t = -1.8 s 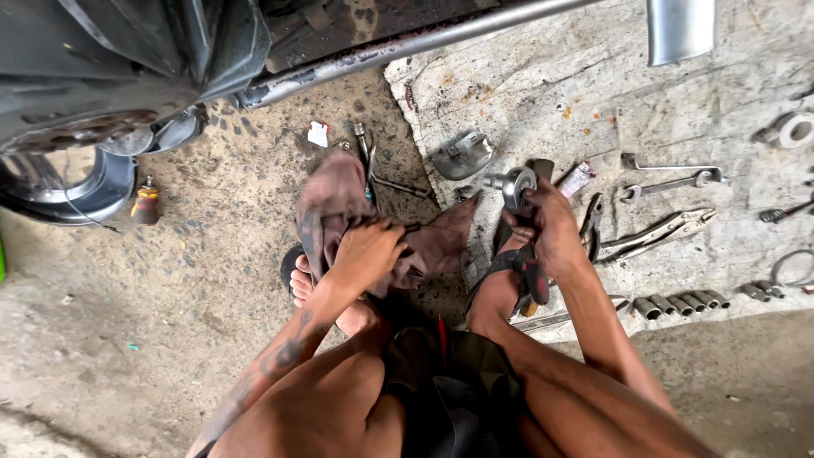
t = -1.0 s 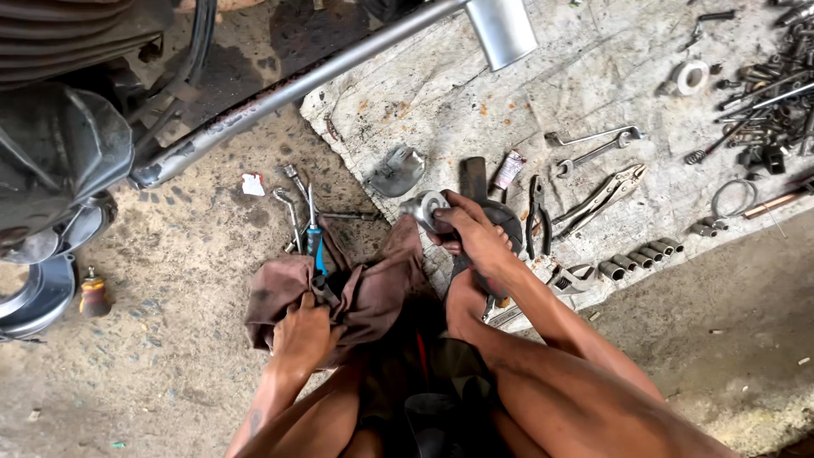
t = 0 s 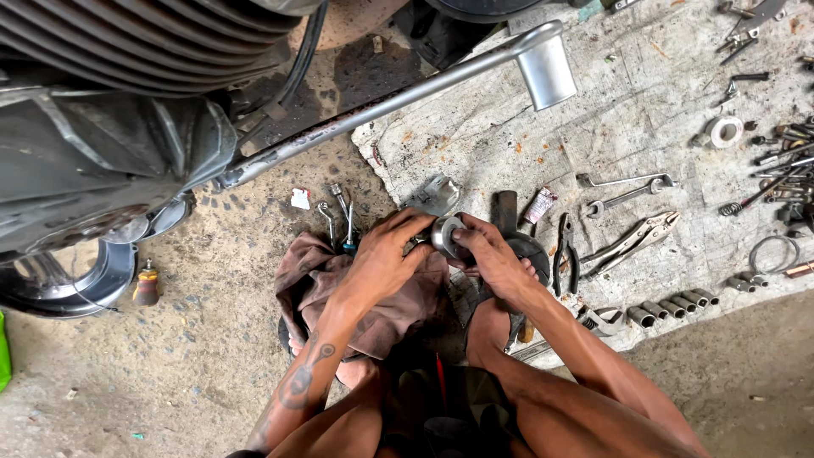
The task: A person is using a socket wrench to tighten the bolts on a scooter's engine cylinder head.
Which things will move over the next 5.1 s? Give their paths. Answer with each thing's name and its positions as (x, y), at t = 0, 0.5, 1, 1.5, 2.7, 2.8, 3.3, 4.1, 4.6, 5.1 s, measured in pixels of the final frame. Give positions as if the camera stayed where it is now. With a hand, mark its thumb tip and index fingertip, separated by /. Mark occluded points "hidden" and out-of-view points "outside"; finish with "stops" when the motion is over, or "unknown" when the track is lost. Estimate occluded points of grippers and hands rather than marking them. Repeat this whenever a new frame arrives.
ratchet wrench with black grip: (473, 261) (464, 262) (494, 253) (470, 271) (595, 194) (577, 197) (535, 277) (636, 70) outside outside
short metal socket: (421, 237) (438, 207) (389, 190) (404, 175) (396, 176) stops
shiny chrome socket: hidden hidden hidden hidden outside outside (515, 15) hidden outside hidden
left hand: (428, 243)/(436, 218) (437, 220)/(443, 204) (397, 205)/(409, 197) (404, 190)/(401, 168) outside outside unknown
right hand: (448, 232)/(450, 221) (463, 211)/(447, 221) (514, 193)/(499, 211) (484, 218)/(457, 236) outside/(629, 38) outside/(595, 52) outside/(525, 100) unknown

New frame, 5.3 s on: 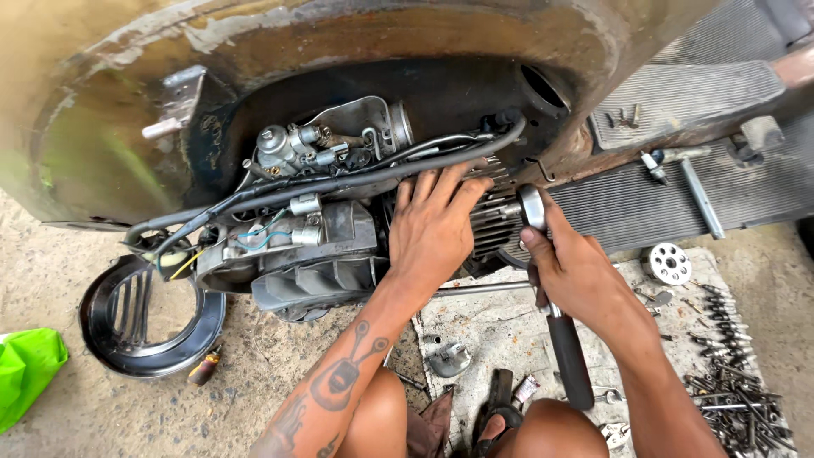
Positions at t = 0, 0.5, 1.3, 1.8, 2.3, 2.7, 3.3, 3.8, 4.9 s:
ratchet wrench with black grip: (553, 296) (553, 315) (551, 315) (567, 339) (576, 317) (578, 335) (550, 305) (558, 322) (566, 329)
shiny chrome socket: (506, 210) hidden hidden (526, 239) (511, 256) (526, 245) (526, 218) (528, 228) (536, 231)
left hand: (462, 195)/(486, 183) (510, 233)/(572, 193) (521, 251)/(551, 220) (511, 264)/(515, 175) (509, 258)/(508, 191) (517, 235)/(515, 203) (519, 230)/(518, 203) (524, 244)/(520, 200) (526, 245)/(523, 205)
right hand: (526, 239)/(534, 202) (532, 234)/(531, 222) (517, 353)/(534, 340) (540, 378)/(541, 366) (542, 312)/(548, 326) (540, 340)/(545, 341) (516, 358)/(527, 339) (527, 374)/(534, 361) (530, 370)/(542, 364)

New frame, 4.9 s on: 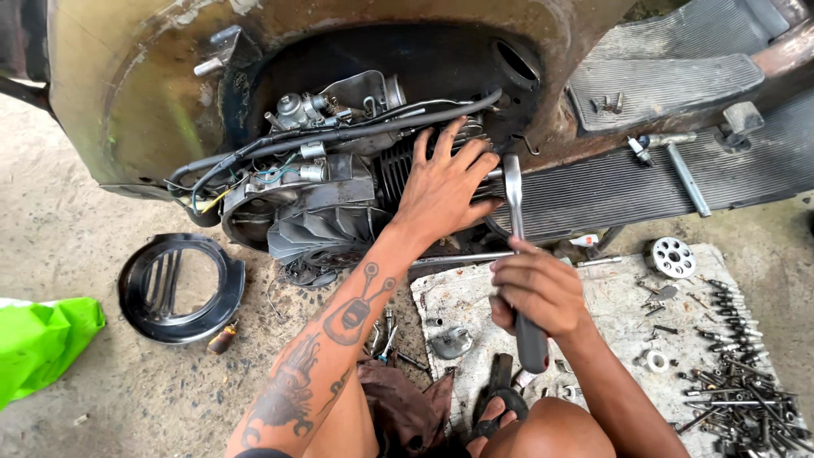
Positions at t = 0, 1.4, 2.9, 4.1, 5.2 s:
ratchet wrench with black grip: (521, 258) (517, 254) (518, 234) (518, 252) (507, 239)
left hand: (498, 201)/(492, 163) (496, 204)/(493, 163) (498, 193)/(492, 154) (492, 200)/(485, 156) (492, 183)/(483, 169)
right hand: (490, 293)/(503, 293) (486, 298)/(500, 301) (533, 258)/(501, 256) (524, 265)/(519, 275) (508, 249)/(489, 266)

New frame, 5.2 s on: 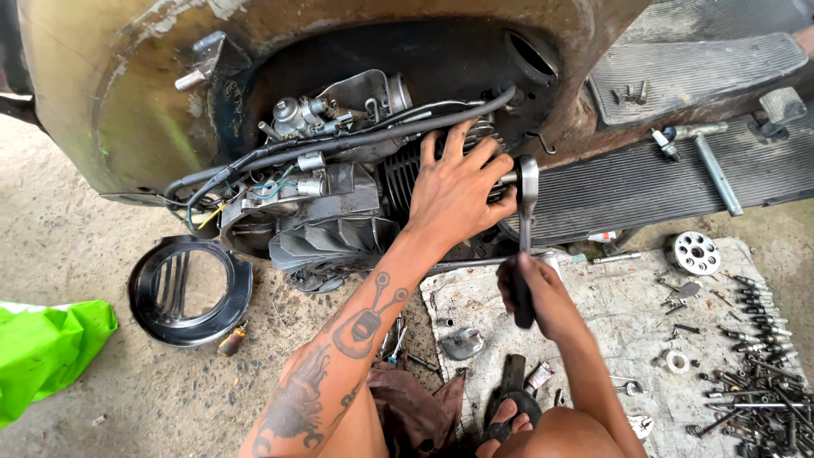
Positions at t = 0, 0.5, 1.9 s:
ratchet wrench with black grip: (525, 242) (529, 246) (569, 264)
shiny chrome socket: (509, 178) (509, 175) (529, 176)
left hand: (511, 186)/(500, 171) (513, 190)/(506, 172) (509, 172)/(518, 155)
right hand: (527, 252)/(506, 270) (547, 283)/(534, 300) (581, 297)/(583, 309)

